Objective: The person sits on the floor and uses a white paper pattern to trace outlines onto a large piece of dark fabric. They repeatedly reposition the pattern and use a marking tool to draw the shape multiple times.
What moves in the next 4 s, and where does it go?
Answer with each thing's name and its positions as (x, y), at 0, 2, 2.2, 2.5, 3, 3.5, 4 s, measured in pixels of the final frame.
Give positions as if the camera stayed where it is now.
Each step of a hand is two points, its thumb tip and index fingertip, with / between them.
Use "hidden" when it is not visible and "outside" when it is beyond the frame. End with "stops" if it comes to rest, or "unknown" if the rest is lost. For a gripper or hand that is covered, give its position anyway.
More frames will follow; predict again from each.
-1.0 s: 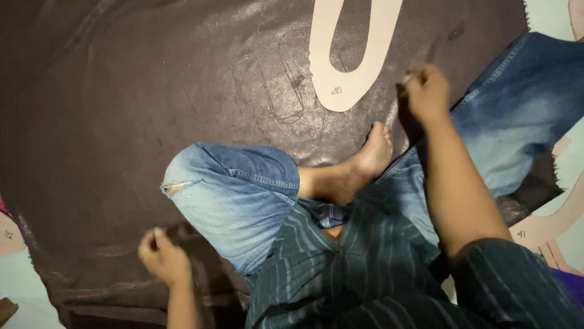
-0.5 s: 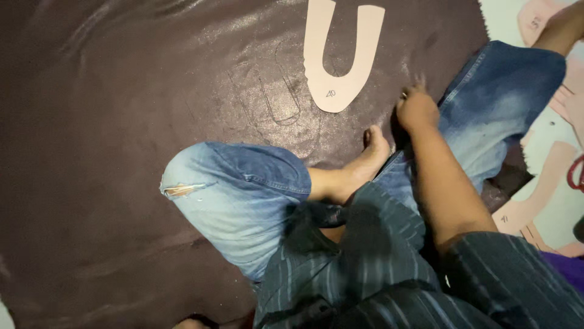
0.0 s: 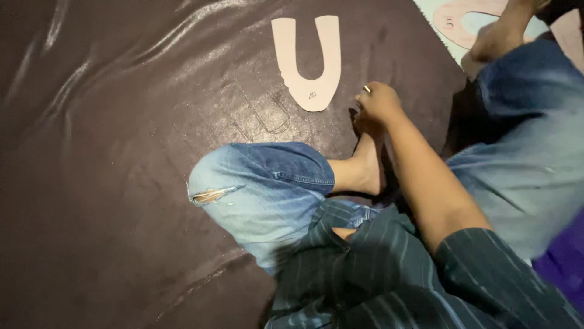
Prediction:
U-shaped paper pattern marked 40: (311, 89) (311, 89) (311, 89) (311, 89) (312, 86) (345, 77) (379, 18)
thin marking pen: (367, 90) (376, 74) (375, 66) (374, 58) (371, 44) hidden hidden
right hand: (358, 95)/(366, 86) (379, 74)/(380, 61) (380, 69)/(380, 64) (363, 69)/(350, 59) (371, 42)/(367, 36) (357, 57)/(353, 61) outside/(396, 0)

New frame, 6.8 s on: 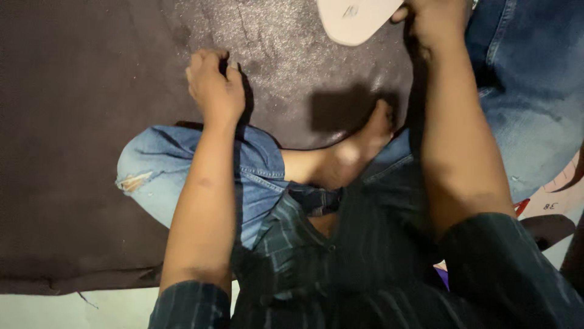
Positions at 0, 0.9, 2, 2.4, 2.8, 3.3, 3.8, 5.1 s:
U-shaped paper pattern marked 40: (358, 7) (314, 79) (310, 80) (308, 83) (308, 85) (308, 85) (308, 84) (304, 87)
left hand: (233, 64)/(226, 55) (258, 84)/(250, 46) (257, 78)/(257, 46) (256, 78)/(257, 48) (255, 79)/(256, 51) (255, 80)/(257, 50) (255, 80)/(257, 50) (260, 82)/(244, 48)
right hand: outside (345, 54)/(352, 47) (346, 60)/(354, 29) (350, 57)/(351, 28) stops

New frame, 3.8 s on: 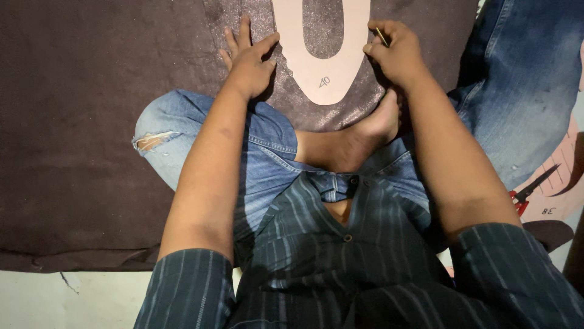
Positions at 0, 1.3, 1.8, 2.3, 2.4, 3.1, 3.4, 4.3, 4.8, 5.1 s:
U-shaped paper pattern marked 40: (324, 71) (327, 72) (331, 70) (329, 69) (329, 69) (332, 58) (321, 54) (330, 58) (331, 48) (242, 20)
thin marking pen: (381, 37) hidden hidden hidden hidden (385, 20) stops
left hand: (274, 64)/(279, 37) (280, 64)/(268, 31) (306, 86)/(288, 33) (304, 85)/(282, 30) (304, 85)/(279, 27) (282, 57)/(270, 18) (279, 52)/(271, 14) (279, 54)/(271, 15) (282, 51)/(285, 39) (316, 75)/(305, 56)

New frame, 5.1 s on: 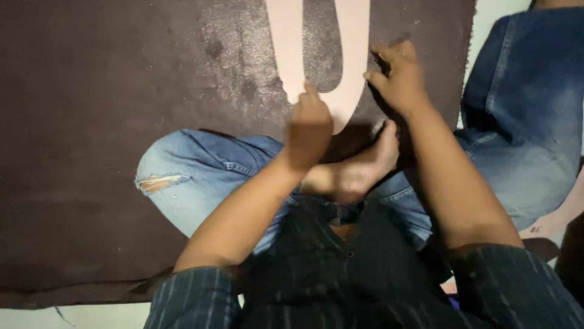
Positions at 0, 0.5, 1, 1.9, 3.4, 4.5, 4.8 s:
thin marking pen: (381, 60) (292, 102) (288, 102) (294, 114) (295, 116) (284, 81) (287, 96)
left hand: (316, 108)/(306, 90) (340, 129)/(335, 110) (348, 134)/(346, 114) (351, 133)/(350, 110) (350, 131)/(346, 105) (347, 126)/(334, 100) (346, 128)/(334, 102)
right hand: (366, 73)/(372, 49) (299, 100)/(296, 98) (294, 107)/(293, 104) (297, 116)/(298, 116) (297, 116)/(299, 117) (287, 81)/(287, 80) (291, 97)/(290, 96)

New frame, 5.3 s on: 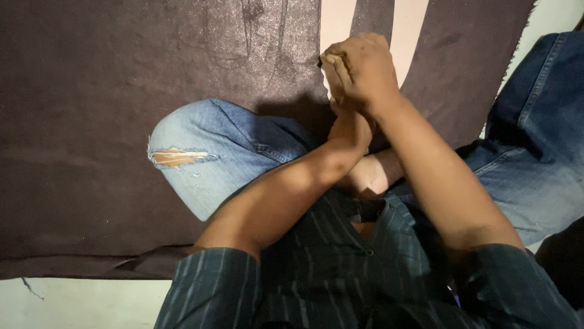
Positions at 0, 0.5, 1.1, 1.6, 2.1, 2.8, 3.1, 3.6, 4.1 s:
thin marking pen: (328, 59) (329, 52) (318, 31) (320, 18) (322, 54) outside outside outside outside
left hand: (365, 115)/(339, 102) (365, 98)/(340, 84) (357, 86)/(337, 75) (361, 82)/(346, 76) (360, 86)/(340, 77) (351, 45)/(343, 40) (349, 46)/(336, 25) (357, 55)/(348, 45) (356, 60)/(348, 43)
right hand: (333, 62)/(330, 58) (332, 62)/(330, 56) (329, 30)/(328, 32) (324, 20)/(327, 24) (324, 58)/(326, 54) unknown

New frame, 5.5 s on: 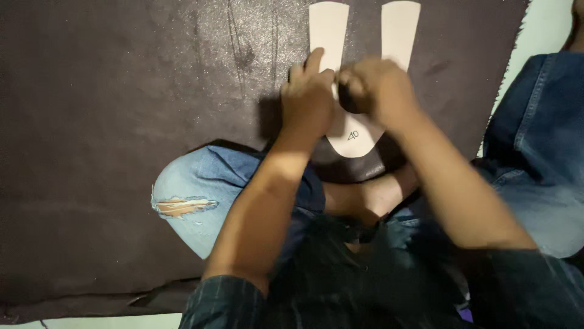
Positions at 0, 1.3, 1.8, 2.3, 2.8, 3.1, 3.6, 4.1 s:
thin marking pen: (339, 78) (359, 51) (348, 103) (367, 116) (385, 104) (390, 84) (396, 84) (345, 99)
left hand: (328, 92)/(332, 81) (316, 104)/(326, 34) (324, 119)/(324, 35) stops
right hand: (346, 77)/(346, 73) (362, 55)/(358, 47) (349, 104)/(348, 100) (363, 118)/(362, 116) (382, 109)/(377, 108) (388, 87)/(384, 86) (393, 88)/(389, 85) (345, 105)/(342, 102)

